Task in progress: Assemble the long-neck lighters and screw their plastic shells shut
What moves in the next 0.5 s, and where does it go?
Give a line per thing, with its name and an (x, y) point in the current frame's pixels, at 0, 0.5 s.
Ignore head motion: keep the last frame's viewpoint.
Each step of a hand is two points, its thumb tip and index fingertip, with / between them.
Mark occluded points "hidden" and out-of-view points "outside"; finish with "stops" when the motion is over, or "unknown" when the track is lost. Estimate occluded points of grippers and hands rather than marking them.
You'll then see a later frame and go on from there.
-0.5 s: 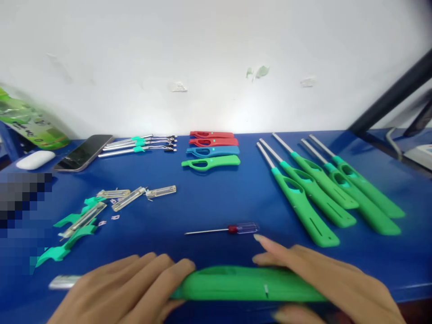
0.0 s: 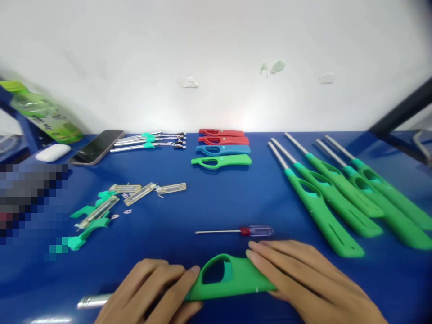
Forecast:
green long-neck lighter: (201, 283) (187, 285)
right hand: (282, 307)/(252, 261) (281, 253)/(251, 227)

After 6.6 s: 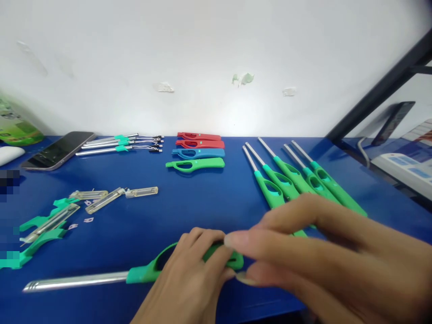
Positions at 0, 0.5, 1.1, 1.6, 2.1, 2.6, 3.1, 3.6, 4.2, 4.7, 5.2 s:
green long-neck lighter: (157, 266) (159, 260) (156, 258) (156, 259) (156, 259) (156, 259) (154, 260) (148, 267) (143, 270) (143, 271) (139, 276)
screwdriver with red and clear handle: hidden (250, 219) (250, 224) (251, 223) (251, 223) (242, 228) (244, 223) (237, 231) (242, 219) (243, 220) (251, 220)
left hand: (218, 261)/(236, 255) (223, 247)/(235, 229) (220, 244)/(234, 227) (222, 245)/(234, 227) (220, 244)/(233, 226) (220, 241)/(229, 224) (199, 249)/(223, 227) (200, 245)/(215, 233) (203, 245)/(216, 231) (200, 245)/(214, 231) (199, 244)/(213, 229)
right hand: (273, 247)/(238, 245) (266, 214)/(241, 199) (271, 220)/(244, 212) (255, 218)/(238, 200) (251, 201)/(247, 193) (256, 220)/(229, 217) (257, 214)/(233, 201) (236, 230)/(220, 213) (265, 215)/(233, 189) (268, 215)/(234, 198) (272, 222)/(242, 201)

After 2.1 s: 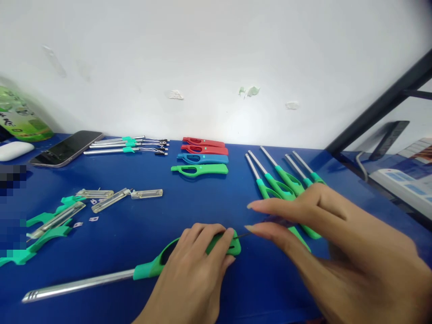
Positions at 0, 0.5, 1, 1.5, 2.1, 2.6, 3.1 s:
green long-neck lighter: (160, 261) (160, 261) (158, 263) (151, 269) (146, 272) (145, 273) (141, 278)
screwdriver with red and clear handle: (258, 229) (251, 232) (252, 228) (247, 235) (250, 224) (251, 225) (257, 225)
left hand: (223, 249)/(236, 232) (223, 247)/(233, 230) (201, 254)/(226, 232) (202, 250)/(218, 238) (205, 250)/(218, 236) (202, 250)/(217, 237) (201, 249)/(216, 234)
right hand: (258, 207)/(255, 200) (263, 225)/(240, 221) (263, 220)/(243, 206) (244, 235)/(232, 217) (271, 221)/(244, 195) (274, 222)/(244, 203) (277, 229)/(250, 207)

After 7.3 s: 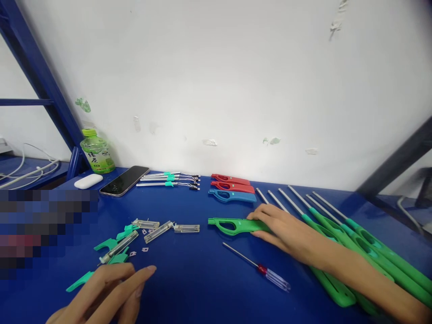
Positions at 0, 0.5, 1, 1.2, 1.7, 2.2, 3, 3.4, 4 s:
green shell half with sticker: (242, 225) (240, 267) (221, 298) (221, 297) (217, 285) (219, 293) (221, 309) (255, 229) (256, 229)
green shell half with slot: hidden hidden (215, 283) (216, 284) (219, 303) (213, 282) (211, 288) (219, 296) (217, 287)
right hand: (253, 237)/(248, 221) (257, 277)/(247, 260) (240, 309)/(226, 283) (242, 299)/(227, 279) (250, 277)/(231, 271) (240, 300)/(222, 272) (220, 314)/(219, 293) (252, 240)/(252, 223) (246, 296)/(230, 253)

